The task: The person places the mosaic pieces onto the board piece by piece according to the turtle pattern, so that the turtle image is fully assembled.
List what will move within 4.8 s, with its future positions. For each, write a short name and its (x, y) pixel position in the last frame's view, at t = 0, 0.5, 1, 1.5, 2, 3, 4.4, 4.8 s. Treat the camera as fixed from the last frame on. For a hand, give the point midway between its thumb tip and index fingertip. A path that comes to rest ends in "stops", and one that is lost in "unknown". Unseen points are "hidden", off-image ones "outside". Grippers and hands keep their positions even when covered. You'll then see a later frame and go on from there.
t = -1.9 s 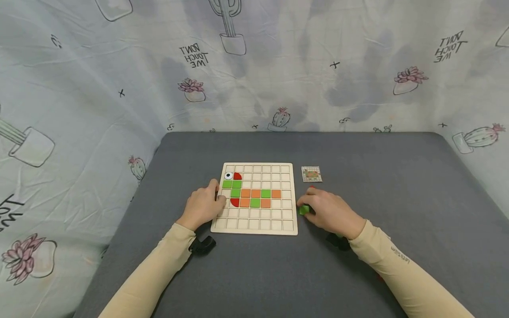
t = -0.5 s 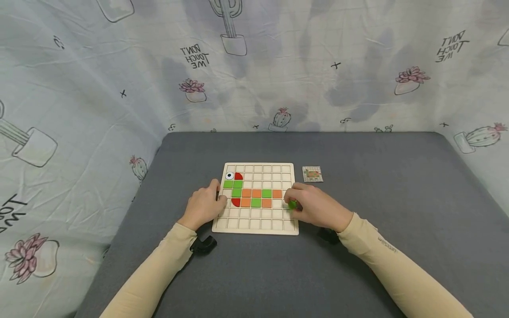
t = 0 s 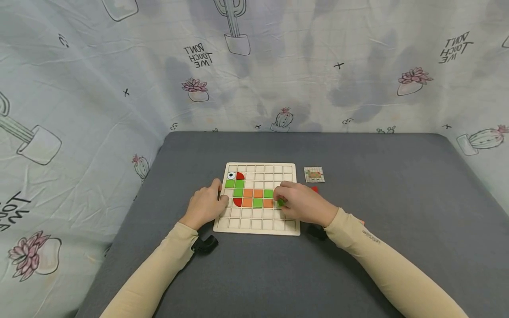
right hand: (279, 206) (277, 207) (277, 208) (291, 211) (316, 212) (327, 201) (336, 241) (332, 242)

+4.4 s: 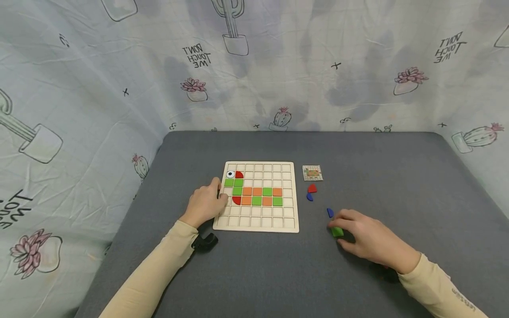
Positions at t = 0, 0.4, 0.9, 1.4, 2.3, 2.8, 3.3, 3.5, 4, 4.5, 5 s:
green square tile: (337, 231) (335, 234) (321, 208) (291, 187) (249, 182) (256, 182) stops
right hand: (334, 238) (330, 239) (317, 214) (287, 192) (242, 185) (248, 185) (251, 183) (252, 184) (255, 186) (277, 185) (305, 194)

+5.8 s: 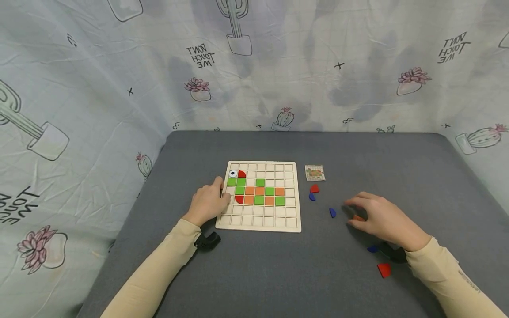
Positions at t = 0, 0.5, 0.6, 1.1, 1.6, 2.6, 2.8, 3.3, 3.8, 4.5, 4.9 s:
orange square tile: (359, 219) (358, 219) (358, 219) (348, 210) (324, 195) (279, 179) (274, 179) (272, 178) (269, 182) stops
right hand: (346, 216) (351, 221) (351, 222) (342, 215) (320, 200) (272, 187) (267, 186) (265, 185) (266, 187) (271, 185) (289, 188)

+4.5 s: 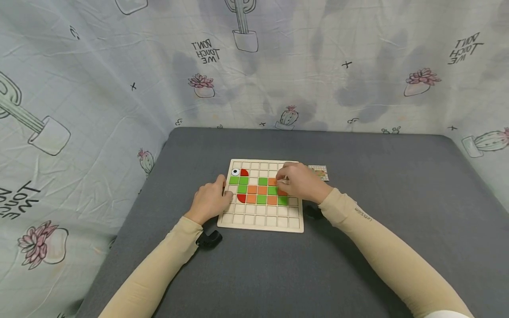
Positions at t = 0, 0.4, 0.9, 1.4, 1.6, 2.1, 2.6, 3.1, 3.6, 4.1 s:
red quarter-circle tile: (387, 273) (387, 273) (387, 273) (387, 273) (387, 273) (387, 270) (390, 259) (390, 253) (387, 252) (382, 249)
right hand: (275, 184) (293, 188) (320, 204) (346, 230) (358, 247) (376, 267) (377, 263) (379, 254) stops

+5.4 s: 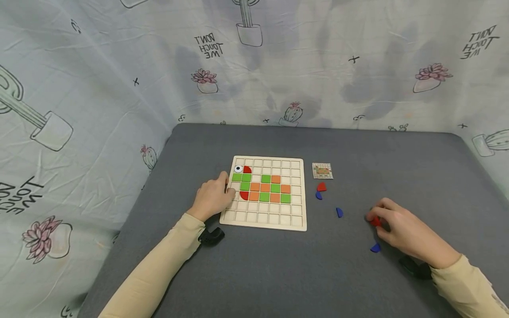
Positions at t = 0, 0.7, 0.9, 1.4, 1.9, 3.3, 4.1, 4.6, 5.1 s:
red quarter-circle tile: (321, 187) (321, 187) (321, 187) (321, 187) (321, 186) (258, 175) (255, 179) stops
right hand: (372, 228) (369, 223) (364, 215) (330, 193) (319, 191) (253, 180) (252, 181) (272, 181) (303, 188)

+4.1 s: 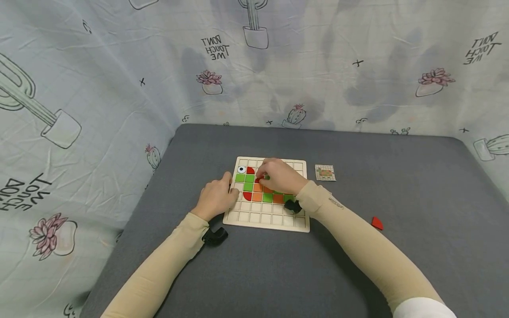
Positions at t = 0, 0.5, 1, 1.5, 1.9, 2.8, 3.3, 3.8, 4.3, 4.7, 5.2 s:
red quarter-circle tile: (377, 223) (377, 223) (377, 223) (377, 223) (377, 223) (370, 216) (329, 190) (303, 178) (290, 179) stops
right hand: (256, 181) (276, 181) (307, 189) (348, 204) (372, 219) (364, 220) (324, 196) (296, 185) (283, 183) stops

